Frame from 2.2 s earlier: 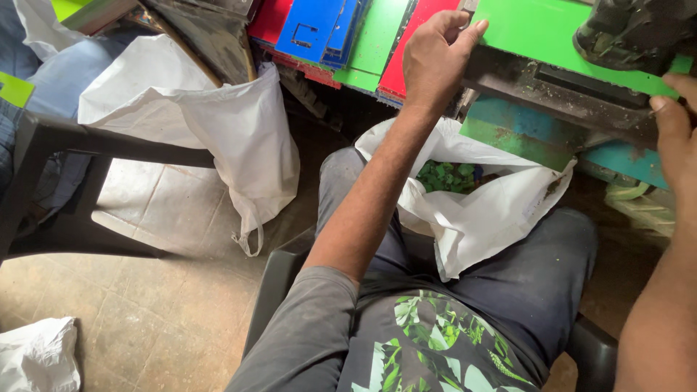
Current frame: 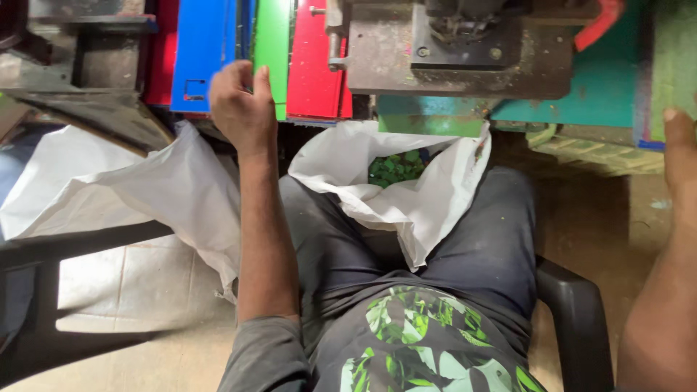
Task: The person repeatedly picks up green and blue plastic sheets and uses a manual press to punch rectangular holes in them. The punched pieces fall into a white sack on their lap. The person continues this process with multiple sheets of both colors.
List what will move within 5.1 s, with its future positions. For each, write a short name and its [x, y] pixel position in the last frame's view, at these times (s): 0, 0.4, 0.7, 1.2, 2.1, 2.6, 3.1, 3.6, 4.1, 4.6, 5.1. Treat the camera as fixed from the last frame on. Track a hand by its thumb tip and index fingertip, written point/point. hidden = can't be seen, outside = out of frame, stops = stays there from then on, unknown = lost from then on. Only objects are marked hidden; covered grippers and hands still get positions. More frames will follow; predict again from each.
blue plastic sheet: [203, 46] [215, 28] [210, 31] [320, 51] [354, 12] [355, 8] [380, 12] [437, 17] [430, 20] [427, 7] [422, 4]
left hand: [260, 66]/[239, 61] [221, 68]/[189, 72] [202, 57]/[185, 63] [338, 113]/[341, 107] [274, 5]/[278, 11] [276, 24]/[257, 7] [305, 36]/[288, 11] [366, 40]/[349, 25] [364, 41]/[344, 26] [372, 37]/[346, 20] [370, 35]/[346, 16]
right hand: [657, 114]/[680, 99] [538, 153]/[550, 136] [458, 158]/[464, 137] [387, 123]/[378, 120] [425, 78]/[433, 39] [427, 77]/[441, 37] [454, 86]/[465, 46] [518, 97]/[532, 51] [502, 101]/[524, 49] [528, 92]/[548, 43] [524, 86]/[543, 35]

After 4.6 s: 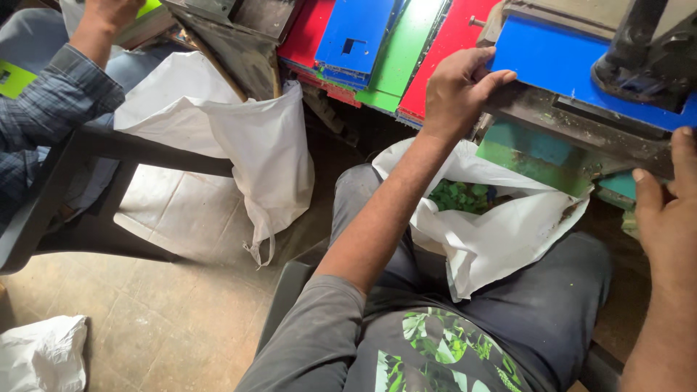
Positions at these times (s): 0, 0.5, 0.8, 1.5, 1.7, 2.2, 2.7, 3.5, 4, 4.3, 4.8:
blue plastic sheet: [583, 68] [577, 63] [573, 64] [585, 68] [587, 74] [599, 77] [596, 78] [582, 81] [615, 183] outside outside
blue plastic sheet: [357, 28] [357, 28] [357, 28] [357, 28] [357, 28] [357, 28] [357, 28] [357, 28] [357, 28] [357, 28] [353, 12]
left hand: [510, 76]/[490, 52] [509, 73]/[492, 49] [509, 73]/[492, 48] [485, 73]/[474, 53] [484, 74]/[474, 54] [488, 73]/[478, 51] [490, 49]/[473, 49] [487, 57]/[473, 60] [475, 132]/[473, 130] [385, 59]/[380, 51] [323, 62]/[302, 43]
right hand: [641, 181]/[684, 142] [639, 174]/[685, 133] [639, 171]/[683, 130] [606, 173]/[651, 130] [603, 177]/[651, 133] [605, 177]/[654, 135] [639, 141]/[663, 118] [630, 142]/[635, 117] [579, 250]/[622, 239] outside outside

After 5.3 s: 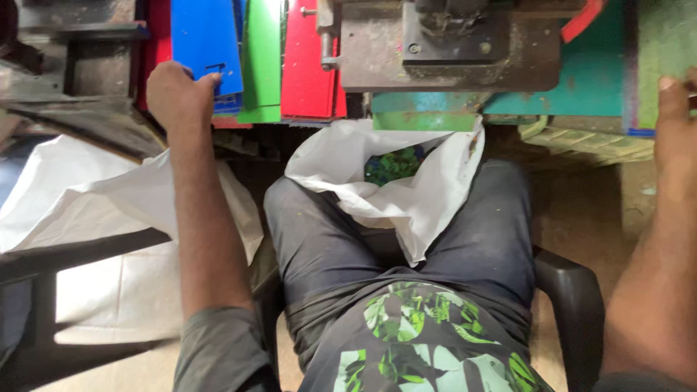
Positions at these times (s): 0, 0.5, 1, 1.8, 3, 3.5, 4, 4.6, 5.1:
blue plastic sheet: [205, 39] [201, 41] [346, 18] [371, 100] [361, 16] [392, 14] [422, 13] [439, 12] [441, 17]
left hand: [218, 78]/[192, 82] [218, 63]/[210, 75] [371, 112]/[368, 100] [279, 106]/[282, 91] outside [318, 40]/[306, 21] [353, 41]/[340, 26] [364, 48]/[347, 24] [363, 44]/[347, 22]
right hand: [668, 86]/[680, 78] [466, 154]/[471, 137] [396, 117]/[394, 114] [468, 89]/[478, 55] [424, 82]/[436, 38] [462, 80]/[474, 38] [503, 83]/[511, 40] [517, 89]/[531, 49] [513, 94]/[528, 52]

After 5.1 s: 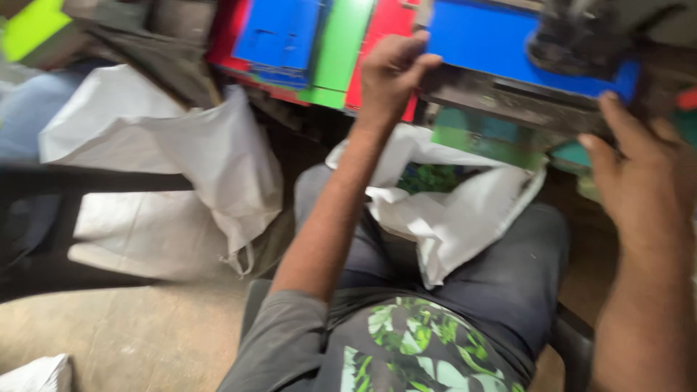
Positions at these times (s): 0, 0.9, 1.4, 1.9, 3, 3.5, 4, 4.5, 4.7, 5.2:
blue plastic sheet: [523, 44] [539, 51] [530, 51] [521, 41] [535, 76] [683, 187] outside outside outside outside
blue plastic sheet: [265, 28] [265, 28] [265, 28] [265, 28] [265, 28] [265, 28] [265, 28] [279, 19] [299, 21] [430, 83]
left hand: [435, 52]/[426, 27] [428, 57]/[419, 37] [427, 58]/[416, 38] [428, 51]/[418, 26] [429, 55]/[421, 66] [470, 146]/[474, 132] [323, 40]/[317, 30] [260, 40]/[248, 43] [282, 72]/[279, 75] [317, 71]/[342, 72]
right hand: [577, 137]/[605, 99] [580, 133]/[601, 99] [595, 110]/[599, 91] [607, 99]/[611, 80] [588, 134]/[601, 110] [591, 246]/[657, 211] outside unknown

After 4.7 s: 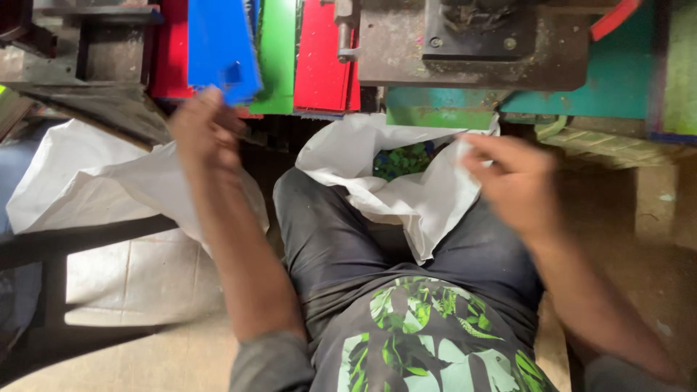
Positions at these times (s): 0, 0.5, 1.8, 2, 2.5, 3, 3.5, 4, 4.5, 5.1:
blue plastic sheet: [222, 41] [357, 72] [357, 12] [361, 11] [357, 13] [377, 9] [436, 14] [442, 18] [419, 15] [402, 4]
left hand: [220, 95]/[218, 98] [246, 87]/[272, 82] [267, 16]/[269, 12] [278, 36]/[258, 16] [288, 37]/[263, 21] [302, 34]/[279, 19] [362, 37]/[342, 26] [365, 38]/[346, 22] [367, 32]/[337, 20] [366, 26]/[336, 9]
right hand: [470, 162]/[473, 140] [407, 129]/[404, 133] [422, 93]/[438, 34] [423, 89]/[441, 34] [422, 91]/[439, 34] [439, 99]/[460, 36] [494, 104]/[520, 42] [493, 101]/[528, 44] [495, 97]/[526, 36] [496, 86]/[522, 29]

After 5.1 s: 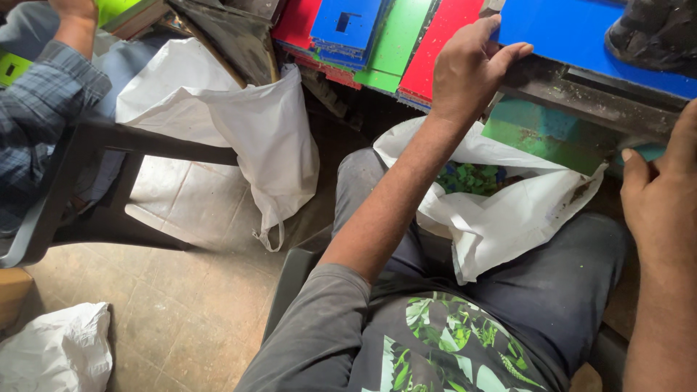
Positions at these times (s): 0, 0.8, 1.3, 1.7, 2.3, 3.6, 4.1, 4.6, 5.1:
blue plastic sheet: [597, 39] [611, 44] [578, 52] [578, 51] [572, 57] outside hidden hidden hidden
left hand: [527, 47]/[504, 19] [536, 49]/[507, 19] [510, 56]/[496, 33] [507, 54]/[492, 30] [497, 32]/[490, 31] [486, 123]/[487, 103] [304, 9]/outside [325, 26]/[306, 30] [322, 24]/[308, 28]
right hand: [632, 156]/outside [639, 174]/[691, 142] [632, 157]/[674, 114] [664, 121]/[676, 102] [655, 121]/[673, 97] outside unknown

